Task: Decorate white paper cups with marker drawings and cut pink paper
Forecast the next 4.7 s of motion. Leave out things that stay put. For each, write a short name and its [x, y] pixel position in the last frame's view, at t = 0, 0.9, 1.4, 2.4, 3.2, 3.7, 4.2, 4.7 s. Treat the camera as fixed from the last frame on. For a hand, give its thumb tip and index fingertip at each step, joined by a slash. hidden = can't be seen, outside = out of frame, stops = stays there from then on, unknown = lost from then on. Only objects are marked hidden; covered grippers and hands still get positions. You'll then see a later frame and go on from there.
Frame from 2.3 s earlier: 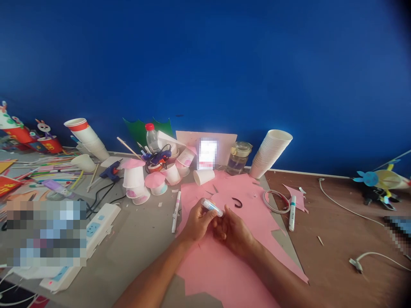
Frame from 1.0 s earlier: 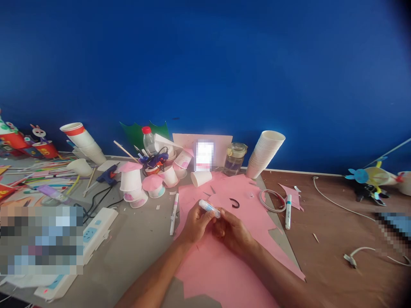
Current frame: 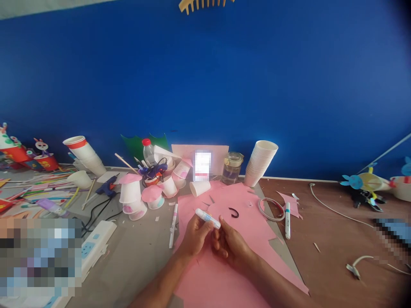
white and blue glue stick: [208, 218] [205, 217] [206, 217] [205, 217] [224, 206] [236, 200] [237, 206] [240, 212]
left hand: [214, 220]/[213, 222] [211, 217]/[209, 220] [213, 219]/[211, 222] [212, 219]/[210, 221] [213, 220]/[210, 210] [218, 237]/[221, 222] [214, 234]/[222, 224] [210, 228]/[213, 227]
right hand: [219, 215]/[217, 237] [219, 215]/[215, 232] [220, 212]/[213, 232] [217, 220]/[216, 229] [233, 209]/[234, 214] [244, 200]/[250, 210] [245, 200]/[246, 206] [245, 199]/[242, 205]

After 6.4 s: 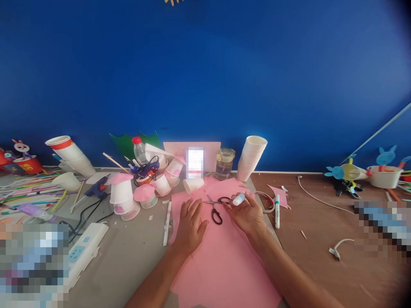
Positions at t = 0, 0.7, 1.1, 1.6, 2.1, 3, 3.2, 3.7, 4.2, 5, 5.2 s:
white and blue glue stick: [239, 199] [238, 201] [243, 196] [231, 199] [228, 205] [224, 209] [225, 210] [226, 210] [226, 209] [230, 216] [230, 210]
black-handled scissors: [215, 206] [222, 194] stops
pink paper circle: [202, 213] [206, 212] [206, 212] [211, 213] [213, 215] [215, 214] [215, 214] [217, 216] [217, 216] [216, 220] [216, 220]
left hand: [204, 219]/[204, 202] [202, 219]/[206, 204] [211, 229]/[216, 229] [210, 232]/[219, 227] [209, 235]/[221, 231] [211, 235]/[222, 231] [208, 232]/[219, 228] [204, 215]/[208, 209] [213, 212]/[216, 199] stops
right hand: [245, 191]/[244, 195] [243, 191]/[240, 195] [249, 187]/[246, 189] [237, 191]/[234, 197] [232, 195]/[231, 203] [225, 206]/[224, 210] [226, 206]/[224, 210] [229, 207]/[226, 212] [229, 207]/[226, 212] [232, 208]/[229, 215] [234, 204]/[230, 208]

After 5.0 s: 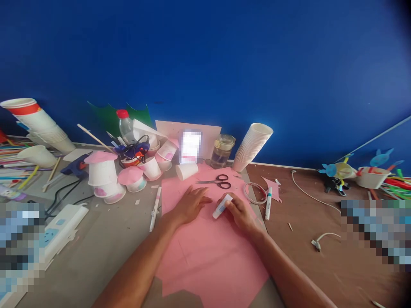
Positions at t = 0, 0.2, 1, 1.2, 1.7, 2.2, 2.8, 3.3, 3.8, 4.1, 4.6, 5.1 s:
white and blue glue stick: [222, 206] [223, 201] [222, 201] [219, 201] [223, 200] [226, 198] [227, 196] [225, 199] [221, 205] [219, 200] [218, 205] [216, 208]
right hand: [226, 199]/[221, 205] [228, 195]/[223, 198] [226, 194]/[222, 198] [222, 196]/[219, 202] [228, 193]/[224, 198] [230, 192]/[224, 197] [232, 190]/[226, 194] [229, 193]/[224, 196] [225, 196]/[222, 201] [224, 194]/[220, 197] [223, 197]/[220, 201] [220, 197]/[218, 204]

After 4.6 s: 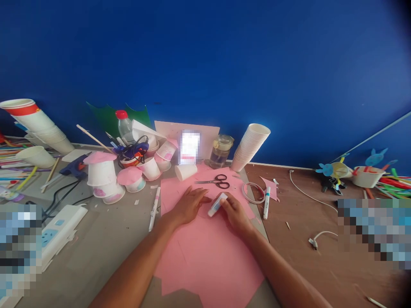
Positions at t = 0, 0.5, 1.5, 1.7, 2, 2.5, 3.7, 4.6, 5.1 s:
white and blue glue stick: [217, 204] [215, 207] [219, 202] [215, 200] [221, 198] [222, 197] [229, 188] [224, 190] [224, 190]
left hand: [201, 202]/[211, 192] [203, 202]/[211, 192] [202, 201]/[211, 192] [201, 201]/[210, 192] [201, 202]/[211, 192] [201, 202]/[211, 192] [201, 200]/[205, 192] [198, 196]/[200, 198] [199, 193]/[199, 192]
right hand: [222, 196]/[218, 200] [219, 197]/[216, 203] [222, 194]/[219, 198] [219, 195]/[217, 198] [223, 193]/[219, 197] [224, 192]/[220, 196] [227, 192]/[225, 187] [221, 197]/[222, 199] [222, 197]/[221, 191]

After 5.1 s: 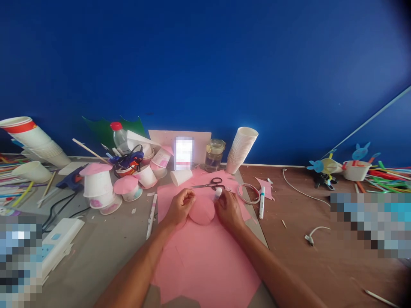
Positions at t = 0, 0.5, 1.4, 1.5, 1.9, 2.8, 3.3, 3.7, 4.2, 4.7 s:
pink paper circle: [202, 210] [200, 212] [209, 199] [209, 198] [209, 202] [211, 205] [209, 203] [208, 200] [210, 203] [208, 201]
left hand: [194, 198]/[195, 197] [195, 197]/[194, 196] [204, 204]/[203, 208] [205, 205]/[203, 208] [206, 205]/[204, 209] [207, 208]/[203, 211] [207, 207]/[206, 208] [206, 206]/[207, 206] [207, 207]/[205, 209] [207, 205]/[209, 207]
right hand: [218, 200]/[217, 194] [210, 210]/[217, 220] [212, 204]/[211, 210] [212, 203]/[211, 209] [210, 205]/[208, 210] [209, 205]/[207, 212] [209, 206]/[210, 214] [209, 205]/[208, 209] stops

